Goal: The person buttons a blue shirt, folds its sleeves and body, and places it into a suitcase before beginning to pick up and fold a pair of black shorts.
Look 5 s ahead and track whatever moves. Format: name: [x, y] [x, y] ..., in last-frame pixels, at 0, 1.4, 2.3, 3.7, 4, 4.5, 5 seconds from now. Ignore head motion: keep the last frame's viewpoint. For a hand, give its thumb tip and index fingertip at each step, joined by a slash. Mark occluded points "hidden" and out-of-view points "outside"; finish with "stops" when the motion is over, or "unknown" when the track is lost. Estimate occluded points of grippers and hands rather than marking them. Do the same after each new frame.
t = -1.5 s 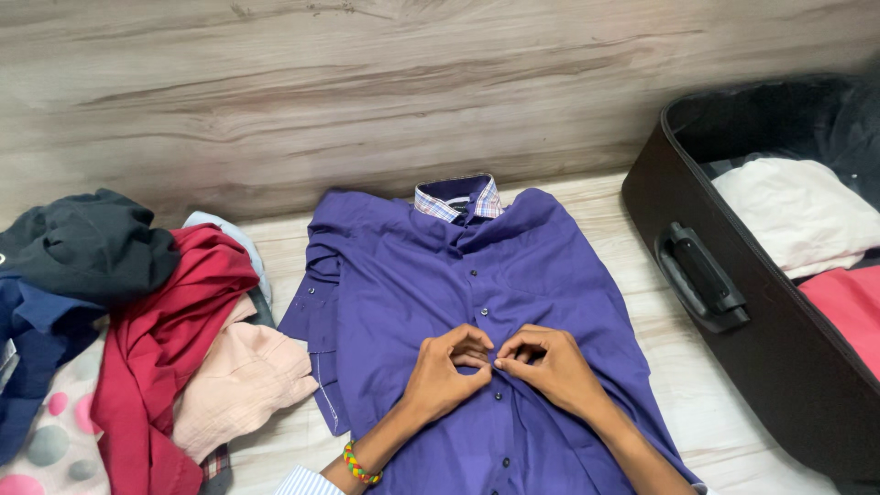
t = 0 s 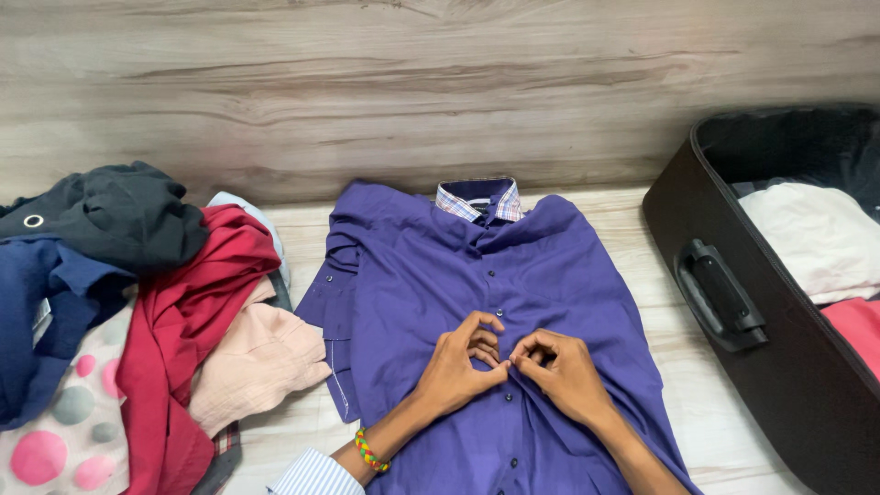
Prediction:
left hand: [505, 365]/[500, 332] [503, 412]/[500, 391] [511, 405]/[515, 393] [511, 399]/[505, 370] [511, 400]/[510, 361] [507, 403]/[509, 355] [497, 494]/[502, 471]
right hand: [517, 359]/[517, 357] [548, 429]/[558, 403] [538, 409]/[538, 399] [528, 407]/[529, 400] [527, 412]/[529, 402] [527, 405]/[525, 403] outside/[611, 474]

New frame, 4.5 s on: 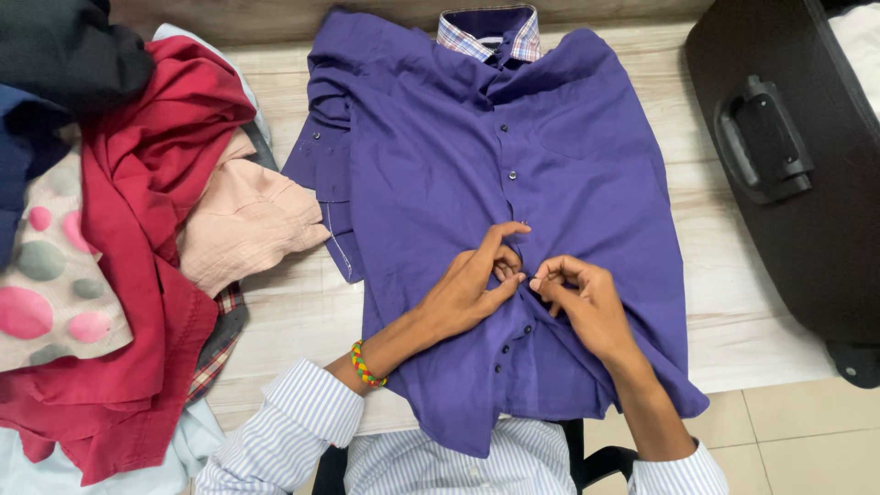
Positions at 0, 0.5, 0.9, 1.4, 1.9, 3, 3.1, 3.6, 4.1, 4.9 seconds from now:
purple-blue button-up shirt with plaid collar: [512, 216] [524, 227] [530, 237] [522, 232] [524, 230] [526, 227] [527, 229] [524, 231] [519, 231] [496, 245]
left hand: [519, 277]/[526, 227] [508, 362]/[515, 341] [525, 374]/[519, 366] [535, 347]/[541, 333] [545, 347]/[551, 330] [537, 342]/[544, 327] [540, 345]/[546, 327] [535, 337]/[542, 306] [523, 334]/[517, 281] [483, 257]/[458, 197]
right hand: [537, 281]/[535, 279] [613, 366]/[620, 344] [633, 368]/[637, 335] [559, 361]/[565, 339] [569, 352]/[566, 338] [556, 346]/[559, 333] [554, 345]/[564, 333] [550, 344]/[560, 338] [610, 324]/[611, 302] [604, 272]/[618, 220]

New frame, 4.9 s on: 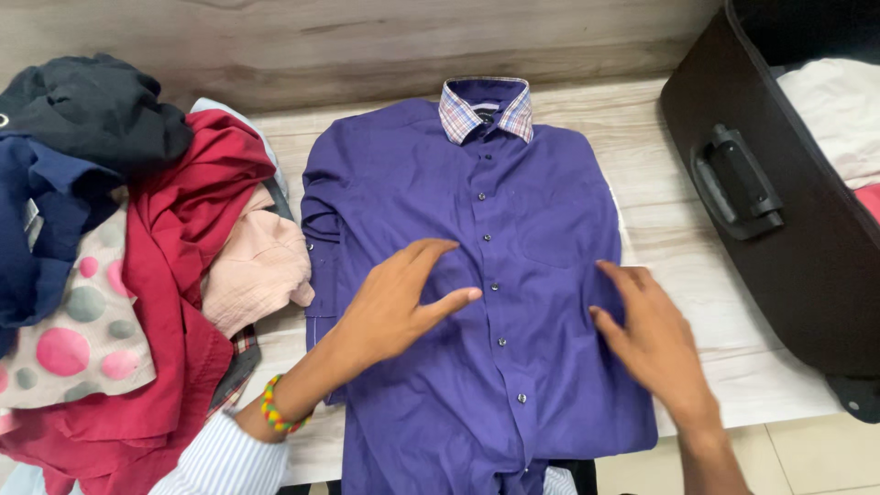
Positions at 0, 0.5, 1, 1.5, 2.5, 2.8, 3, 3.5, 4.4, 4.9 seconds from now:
purple-blue button-up shirt with plaid collar: [487, 286] [451, 290] [447, 290] [445, 290] [492, 305] [485, 302] [485, 300] [459, 296] [453, 304] [453, 306]
left hand: [473, 298]/[450, 242] [477, 225]/[482, 210] [477, 229]/[478, 211] [466, 220]/[468, 206] [389, 198]/[361, 159] [416, 217]/[389, 168] [433, 245]/[416, 188] [401, 244]/[382, 183] [399, 247]/[380, 186] [398, 220]/[374, 210]
right hand: [592, 310]/[603, 260] [580, 268]/[594, 231] [511, 235]/[507, 224] [493, 247]/[510, 209] [737, 142]/[739, 129] [611, 220]/[657, 182] [606, 193]/[641, 183] [604, 157]/[607, 155] [879, 98]/outside [763, 210]/[776, 181]

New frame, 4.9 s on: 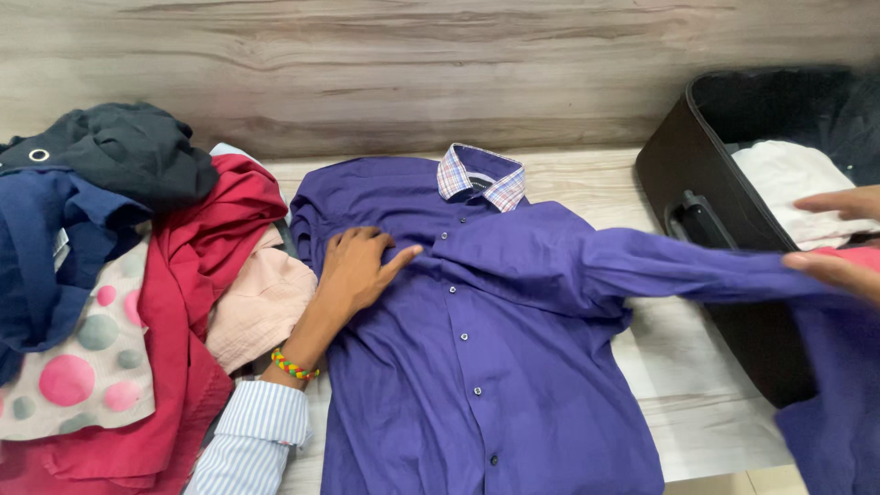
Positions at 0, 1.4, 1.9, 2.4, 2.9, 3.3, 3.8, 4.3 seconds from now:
purple-blue button-up shirt with plaid collar: [467, 336] [479, 331] [482, 319] [478, 320] [472, 324] [459, 317] [460, 300] [459, 303]
left hand: [415, 255]/[390, 246] [542, 360]/[548, 296] [600, 255]/[594, 213] [585, 259]/[579, 212] [558, 221]/[553, 136] [484, 170]/[486, 136] [471, 179]/[467, 154] [469, 197]/[487, 171]
right hand: [745, 246]/[754, 223] [634, 314]/[667, 261] [736, 463]/[749, 468] [843, 444]/[839, 415] [637, 122]/[651, 97] [523, 180]/[522, 143] [582, 129]/[607, 97] [564, 158]/[569, 136]

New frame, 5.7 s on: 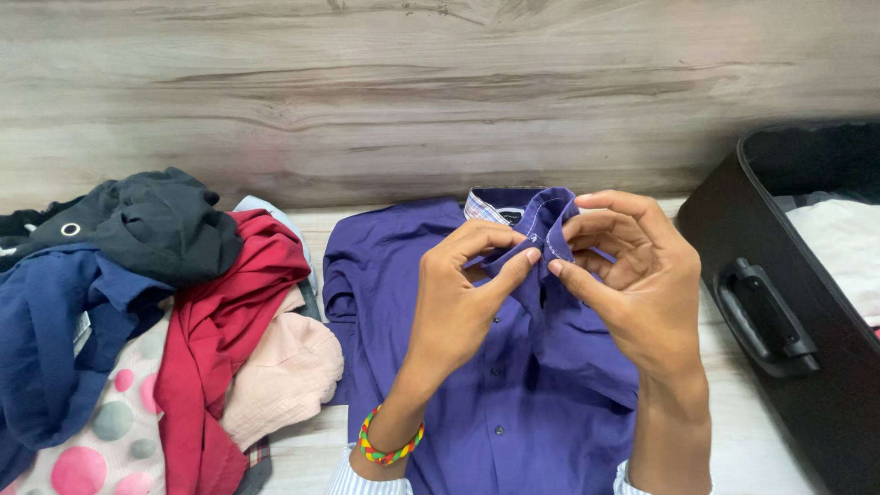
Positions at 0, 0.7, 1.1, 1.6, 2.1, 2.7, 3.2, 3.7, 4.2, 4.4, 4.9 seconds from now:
left hand: [532, 256]/[527, 247] [531, 247]/[525, 240] [526, 244]/[530, 237] [527, 246]/[531, 236] [550, 269]/[547, 244] [527, 246]/[530, 231] [535, 258]/[519, 220] [549, 292]/[548, 277] [544, 259]/[546, 239] [544, 262]/[548, 241] [548, 265]/[543, 254]
right hand: [552, 267]/[582, 199] [555, 254]/[582, 219] [547, 257]/[576, 211] [547, 254]/[584, 220] [555, 254]/[592, 217] [553, 262]/[589, 220] [546, 269]/[557, 229] [569, 306]/[576, 269] [565, 269]/[572, 241] [571, 267]/[574, 240] [563, 276]/[567, 245]

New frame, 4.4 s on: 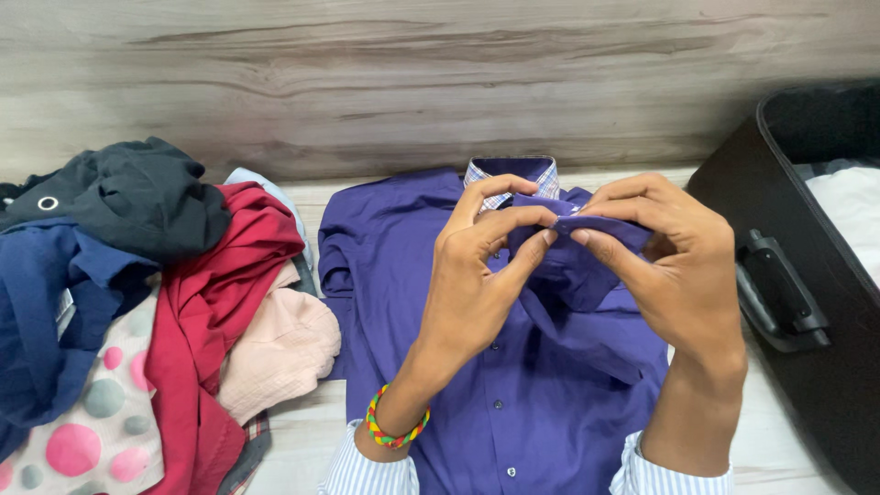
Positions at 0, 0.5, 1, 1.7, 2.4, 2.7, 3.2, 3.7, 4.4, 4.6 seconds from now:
purple-blue button-up shirt with plaid collar: [496, 381] [495, 382] [489, 382] [496, 384] [502, 380] [503, 377] [529, 390] [503, 386] [530, 372] [534, 374]
left hand: [548, 236]/[553, 214] [553, 239]/[547, 228] [548, 241]/[546, 223] [562, 245]/[558, 231] [581, 249]/[570, 224] [588, 262]/[567, 197] [446, 219]/[406, 151] [340, 212]/[337, 166] [600, 165]/[579, 165] [628, 175]/[604, 174]
right hand: [577, 241]/[581, 212] [568, 251]/[574, 217] [566, 234]/[574, 208] [577, 252]/[582, 233] [603, 257]/[600, 244] [601, 224]/[615, 173] [686, 301]/[691, 262] [655, 407]/[674, 362] [723, 470]/[749, 452] [716, 457]/[731, 415]

